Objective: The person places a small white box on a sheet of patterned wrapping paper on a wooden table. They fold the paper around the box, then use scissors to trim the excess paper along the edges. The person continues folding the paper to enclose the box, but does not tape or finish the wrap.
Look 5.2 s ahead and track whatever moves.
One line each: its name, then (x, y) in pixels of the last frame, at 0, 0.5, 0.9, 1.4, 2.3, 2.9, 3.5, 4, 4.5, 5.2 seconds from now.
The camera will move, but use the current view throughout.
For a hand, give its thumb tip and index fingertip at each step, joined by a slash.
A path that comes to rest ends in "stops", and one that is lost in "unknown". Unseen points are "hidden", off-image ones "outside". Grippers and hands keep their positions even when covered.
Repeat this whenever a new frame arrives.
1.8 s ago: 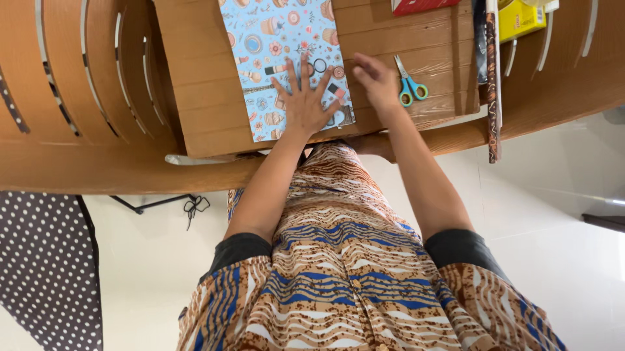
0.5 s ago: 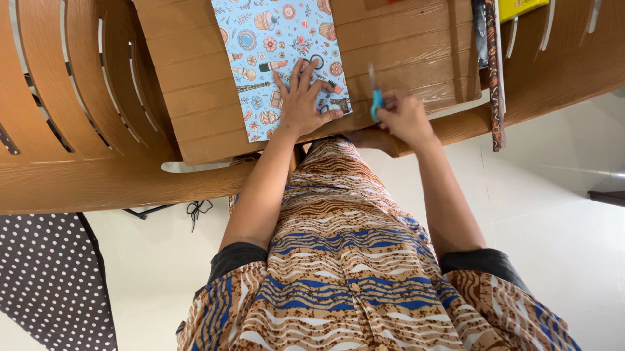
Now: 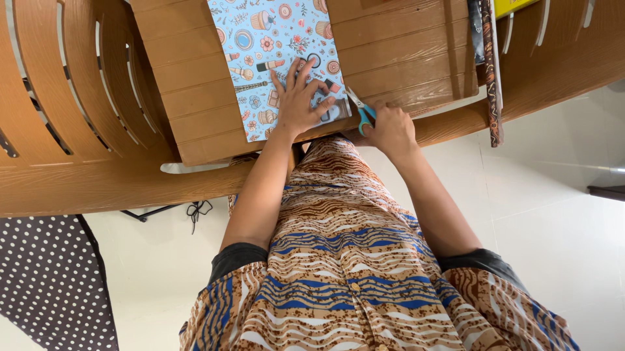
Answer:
teal-handled scissors: (361, 109) (352, 102) (348, 102) (350, 99) (346, 97) (347, 96) (345, 91) (345, 88) (343, 85) (342, 82)
blue patterned wrapping paper: (275, 43) (276, 47) (274, 46) (275, 45) (273, 43) (272, 45) (272, 43) (272, 38) (268, 33) (266, 32)
left hand: (337, 100)/(324, 98) (335, 100)/(327, 92) (332, 98)/(333, 76) (331, 98)/(332, 76) (332, 81)/(328, 49) stops
right hand: (364, 129)/(375, 107) (351, 124)/(372, 106) (345, 122)/(364, 108) (346, 121)/(367, 105) (340, 120)/(361, 107) (343, 115)/(359, 106) (340, 110)/(358, 99) (339, 106)/(356, 94) (341, 105)/(354, 90) (343, 102)/(355, 86)

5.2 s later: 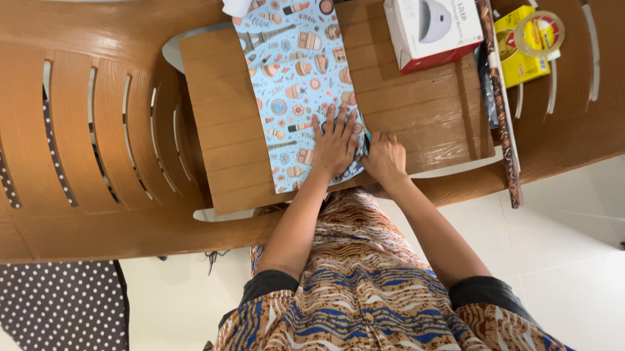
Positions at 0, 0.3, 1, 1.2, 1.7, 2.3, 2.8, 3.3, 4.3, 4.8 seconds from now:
teal-handled scissors: (365, 137) (365, 135) (359, 140) (361, 135) (360, 132) (361, 129) (361, 123) (359, 121) (358, 114) (404, 115)
blue patterned wrapping paper: (300, 96) (299, 98) (299, 79) (300, 79) (301, 80) (302, 79) (302, 80) (302, 82) (303, 82) (307, 88)
left hand: (354, 135)/(352, 110) (352, 134)/(352, 111) (346, 118)/(342, 96) (347, 117)/(342, 92) (348, 117)/(343, 92) (350, 116)/(345, 91) (350, 116)/(345, 91) (348, 115)/(344, 92) (349, 115)/(347, 94) (341, 99)/(341, 85)
right hand: (365, 153)/(376, 140) (366, 153)/(375, 139) (358, 155)/(370, 140) (358, 155)/(371, 139) (357, 146)/(371, 136) (367, 142)/(370, 132) (364, 137)/(371, 128) (356, 133)/(371, 122) (357, 124)/(368, 115) (397, 128)/(415, 121)

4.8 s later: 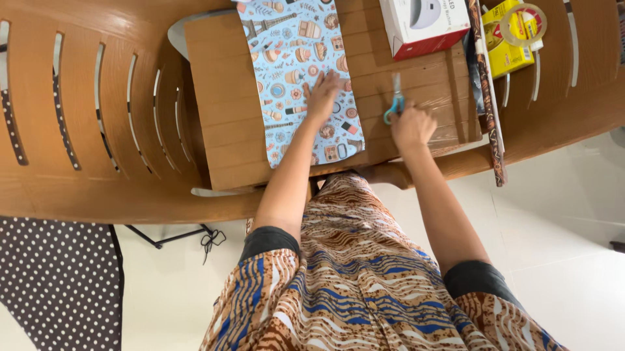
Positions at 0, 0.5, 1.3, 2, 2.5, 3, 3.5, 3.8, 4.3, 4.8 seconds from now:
teal-handled scissors: (396, 100) (418, 111) (418, 111) (418, 111) (418, 111) (414, 111) (400, 144) (395, 150) (391, 152) (391, 145)
blue patterned wrapping paper: (303, 74) (311, 79) (320, 96) (321, 100) stops
left hand: (336, 86)/(337, 73) (342, 167)/(343, 133) (333, 150)/(330, 149) (340, 159)/(334, 161) (352, 150)/(350, 146) (354, 152)/(352, 150) (354, 154)/(353, 151) stops
right hand: (389, 116)/(407, 109) (390, 134)/(397, 121) (366, 163)/(376, 147) (365, 153)/(371, 152) (371, 143)/(374, 138) (408, 121)/(424, 116) (409, 151)/(400, 138) (409, 159)/(398, 144) (405, 160)/(393, 146) (406, 150)/(395, 139)

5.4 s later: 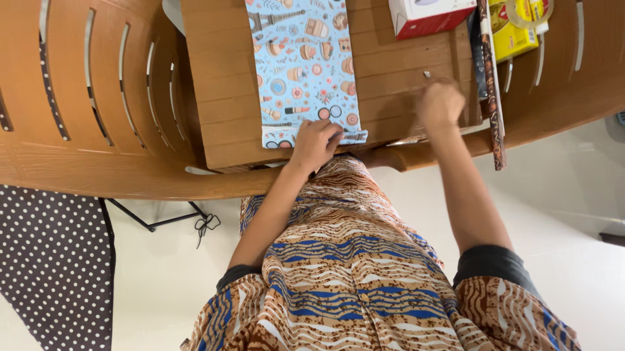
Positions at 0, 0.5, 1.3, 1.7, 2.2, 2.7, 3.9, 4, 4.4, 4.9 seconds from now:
teal-handled scissors: (409, 99) (436, 78) stops
left hand: (341, 135)/(339, 135) (353, 156)/(350, 151) (313, 81)/(310, 63) (312, 69)/(305, 63) (322, 73)/(303, 52) (337, 76)/(340, 62) (348, 71)/(346, 46) stops
right hand: (419, 97)/(424, 95) (329, 113)/(331, 84) (326, 114)/(328, 87) (326, 117)/(328, 91) (325, 117)/(327, 92) (325, 116)/(333, 89) (424, 63)/(427, 60) (428, 60)/(429, 58) (453, 60)/(459, 60) (449, 66)/(453, 70)

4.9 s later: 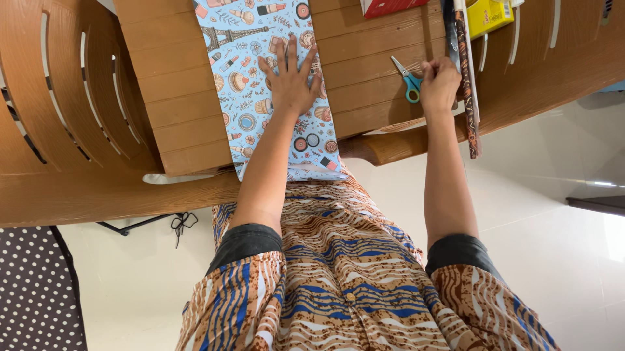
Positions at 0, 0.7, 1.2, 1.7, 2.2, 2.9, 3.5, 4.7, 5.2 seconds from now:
teal-handled scissors: (408, 80) (408, 80) (410, 80) (347, 118) (338, 127) (341, 133) (330, 125) (330, 117) (326, 115)
right hand: (425, 64)/(429, 68) (424, 68)/(427, 63) (415, 94)/(421, 79) (359, 133)/(364, 115) (353, 145)/(359, 122) (356, 148)/(362, 128) (335, 138)/(351, 124) (329, 131)/(345, 121) (327, 128)/(343, 120)

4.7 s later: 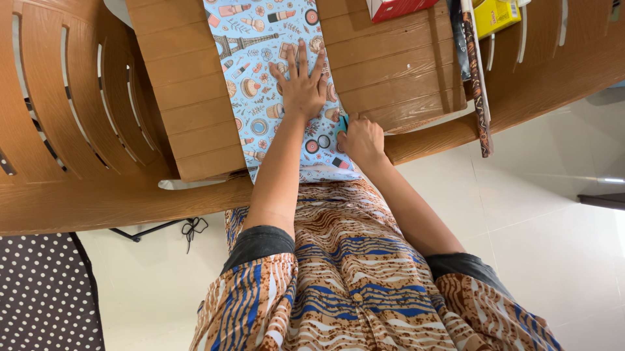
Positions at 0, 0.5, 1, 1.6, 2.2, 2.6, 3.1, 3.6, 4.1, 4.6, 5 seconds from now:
teal-handled scissors: (343, 119) (340, 118) (338, 110) (336, 105) (336, 103) (337, 104) (336, 99) (335, 97) (336, 93) (335, 86) (335, 82)
left hand: (324, 77)/(323, 53) (324, 77)/(323, 53) (323, 75)/(321, 51) (323, 78)/(322, 52) (324, 77)/(323, 52) (325, 79)/(321, 56) (321, 63)/(320, 39) (321, 63)/(321, 37) unknown
right hand: (340, 133)/(355, 123) (338, 130)/(353, 122) (335, 124)/(353, 115) (334, 118)/(351, 108) (336, 113)/(351, 104) (335, 115)/(350, 105) (333, 112)/(350, 101) (334, 108)/(348, 97) (332, 106)/(349, 94) (333, 100)/(348, 88) (331, 95)/(348, 83)

